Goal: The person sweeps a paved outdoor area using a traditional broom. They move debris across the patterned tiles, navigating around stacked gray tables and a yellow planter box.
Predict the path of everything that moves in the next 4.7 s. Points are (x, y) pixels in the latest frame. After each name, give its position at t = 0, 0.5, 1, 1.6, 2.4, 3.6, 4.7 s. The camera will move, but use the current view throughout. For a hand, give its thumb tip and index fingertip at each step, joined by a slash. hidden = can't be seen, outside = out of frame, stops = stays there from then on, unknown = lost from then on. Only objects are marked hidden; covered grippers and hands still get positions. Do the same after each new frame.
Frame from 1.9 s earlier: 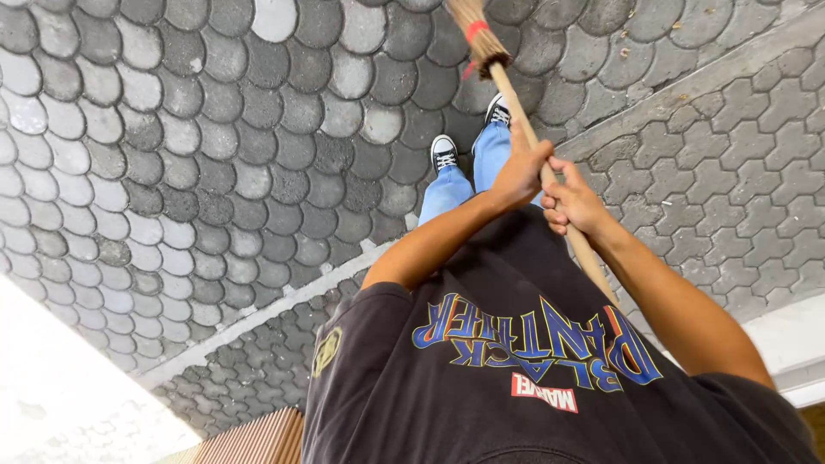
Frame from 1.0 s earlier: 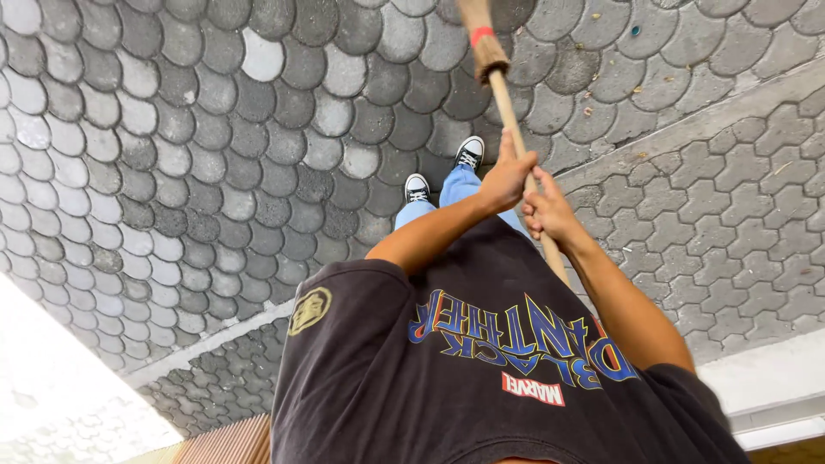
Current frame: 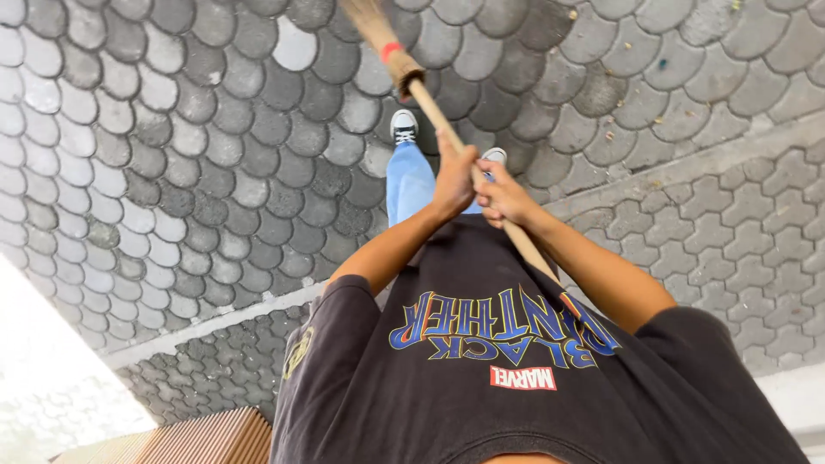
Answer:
straw broom with wooden handle: (445, 129) (443, 115) (363, 85) (421, 61) (432, 54) (481, 14) (330, 9)
left hand: (476, 154)/(436, 128) (463, 141)/(442, 123) (384, 113)/(365, 89) (449, 84)/(434, 63) (456, 71)/(432, 59) (505, 45)/(474, 26) (357, 22)/(317, 12)
right hand: (478, 185)/(477, 163) (452, 167)/(460, 152) (390, 148)/(396, 126) (431, 108)/(440, 92) (460, 98)/(461, 82) (507, 84)/(512, 64) (367, 41)/(363, 27)

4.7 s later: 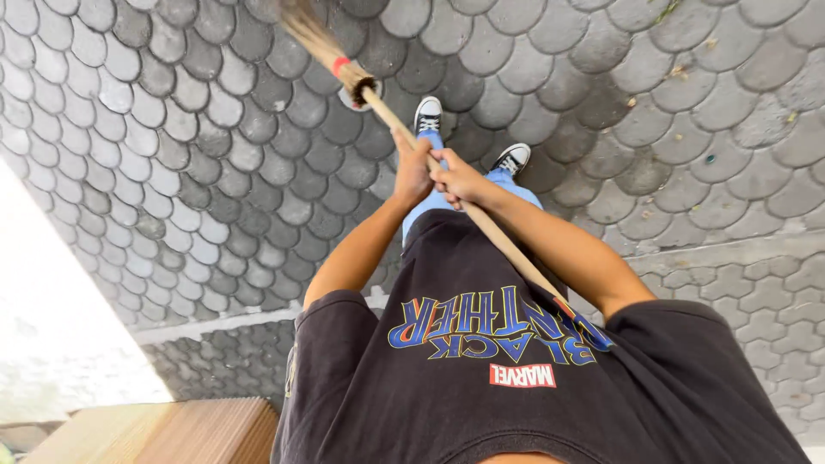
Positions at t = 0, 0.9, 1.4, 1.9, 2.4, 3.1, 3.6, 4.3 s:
straw broom with wooden handle: (404, 134) (390, 71) (431, 68) (412, 47) (536, 56) (324, 3) outside outside
left hand: (425, 145)/(389, 125) (407, 100)/(402, 85) (447, 87)/(439, 69) (432, 76)/(406, 54) (543, 120)/(550, 104) (341, 9)/(336, 1) outside outside
right hand: (434, 173)/(431, 155) (413, 142)/(421, 120) (441, 115)/(449, 101) (431, 113)/(437, 94) (539, 115)/(548, 102) (352, 53)/(353, 37) outside outside

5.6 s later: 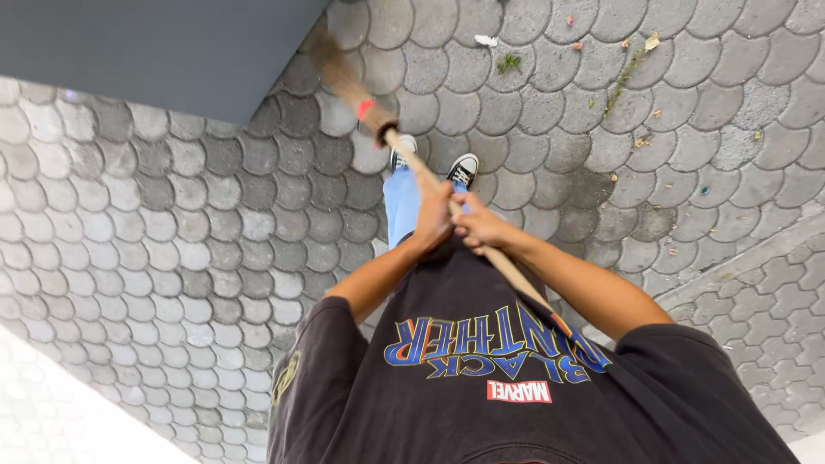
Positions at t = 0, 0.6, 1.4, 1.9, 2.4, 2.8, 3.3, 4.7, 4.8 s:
straw broom with wooden handle: (420, 169) (481, 133) (492, 126) (382, 116) (466, 110) (383, 98) (475, 115) (464, 101) (502, 96)
left hand: (447, 185)/(444, 180) (493, 177)/(493, 162) (485, 181)/(498, 161) (400, 145)/(394, 131) (463, 171)/(469, 156) (401, 154)/(402, 137) (469, 175)/(473, 161) (499, 135)/(492, 125) (529, 115)/(510, 89)
right hand: (456, 219)/(455, 201) (482, 189)/(490, 173) (479, 180)/(494, 167) (392, 171)/(400, 155) (451, 172)/(467, 159) (393, 151)/(401, 137) (458, 177)/(474, 161) (480, 146)/(477, 134) (516, 138)/(515, 124)

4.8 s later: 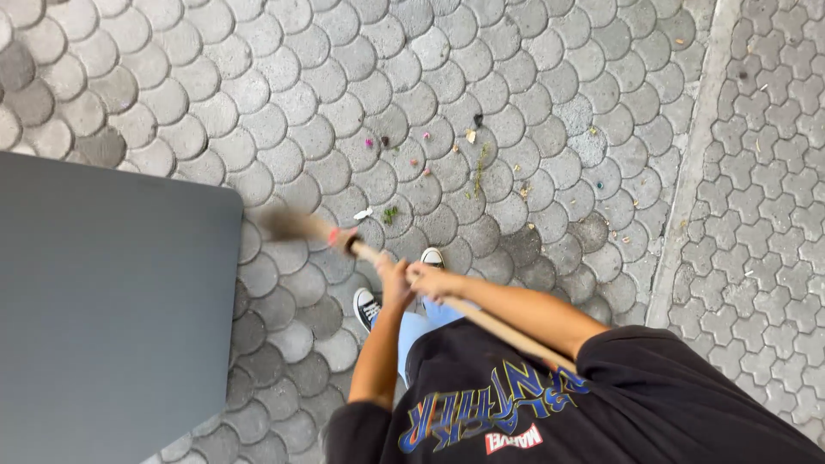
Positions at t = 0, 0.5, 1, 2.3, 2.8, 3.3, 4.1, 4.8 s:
straw broom with wooden handle: (384, 263) (377, 285) (381, 275) (335, 207) (337, 163) (298, 186) (208, 151) (208, 36)
left hand: (413, 261)/(388, 251) (425, 294)/(415, 291) (424, 303)/(420, 295) (387, 229)/(379, 222) (381, 201)/(376, 194) (328, 216)/(325, 208) (250, 167)/(242, 163) (265, 63)/(253, 59)
right hand: (414, 286)/(408, 274) (428, 308)/(419, 293) (417, 321)/(416, 301) (382, 232)/(377, 218) (366, 202)/(368, 188) (318, 216)/(325, 205) (240, 164)/(242, 157) (246, 47)/(242, 40)

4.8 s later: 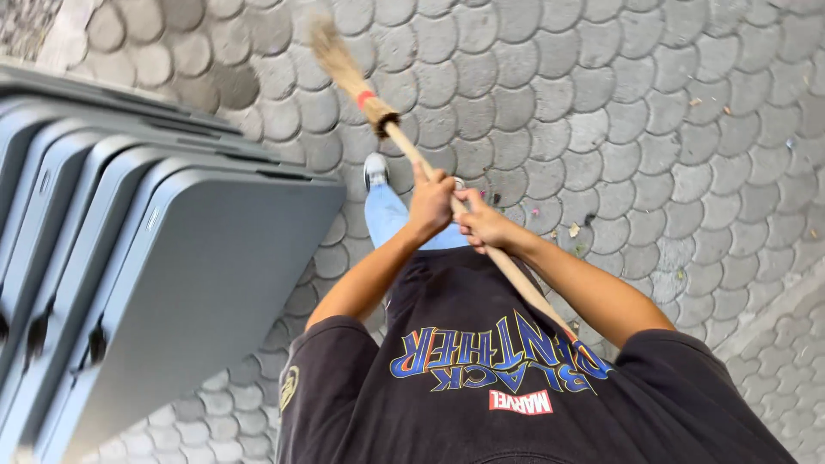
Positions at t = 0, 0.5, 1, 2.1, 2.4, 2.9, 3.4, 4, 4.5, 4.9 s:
straw broom with wooden handle: (423, 164) (425, 152) (308, 127) (290, 101) outside (244, 36) outside (162, 54) outside outside
left hand: (456, 197)/(449, 192) (453, 188)/(456, 179) (359, 156)/(353, 154) (331, 129)/(325, 122) (442, 56)/(440, 47) (298, 44)/(289, 55) (382, 12)/(372, 0) (219, 69)/(205, 67) outside outside
right hand: (461, 218)/(456, 197) (455, 191)/(455, 174) (355, 167)/(352, 151) (330, 128)/(325, 117) (430, 40)/(432, 24) (298, 62)/(293, 51) outside (198, 70)/(197, 61) outside outside

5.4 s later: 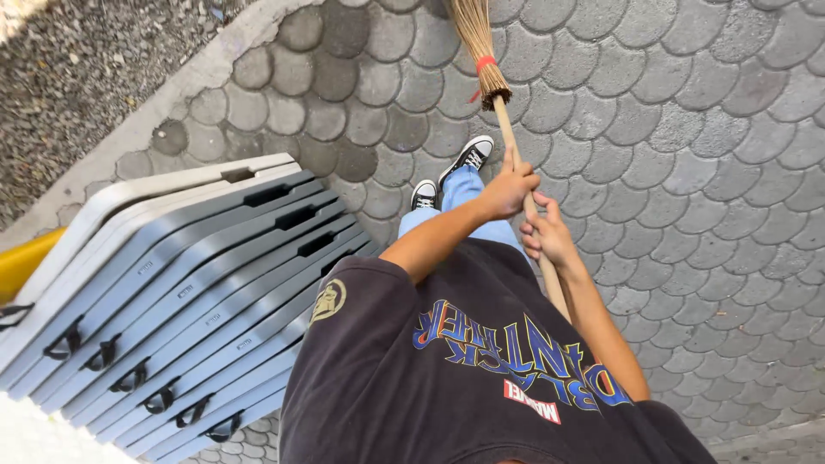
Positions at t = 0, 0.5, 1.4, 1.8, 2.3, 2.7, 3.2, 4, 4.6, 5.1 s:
straw broom with wooden handle: (512, 148) (377, 129) (395, 37) (474, 55) (496, 123) (492, 57) (535, 19) outside outside (341, 116)
left hand: (526, 198)/(528, 189) (409, 168)/(405, 158) (412, 100)/(401, 88) (464, 128)/(461, 114) (490, 182)/(484, 172) (493, 134)/(481, 122) (497, 80)/(506, 78) (505, 17)/(517, 12) (429, 29)/(434, 28) (297, 101)/(300, 98)
right hand: (531, 212)/(534, 196) (409, 179)/(408, 161) (394, 105)/(406, 93) (443, 134)/(461, 121) (477, 186)/(489, 177) (472, 144)/(485, 127) (505, 71)/(517, 67) outside (414, 13)/(432, 28) (284, 64)/(303, 93)

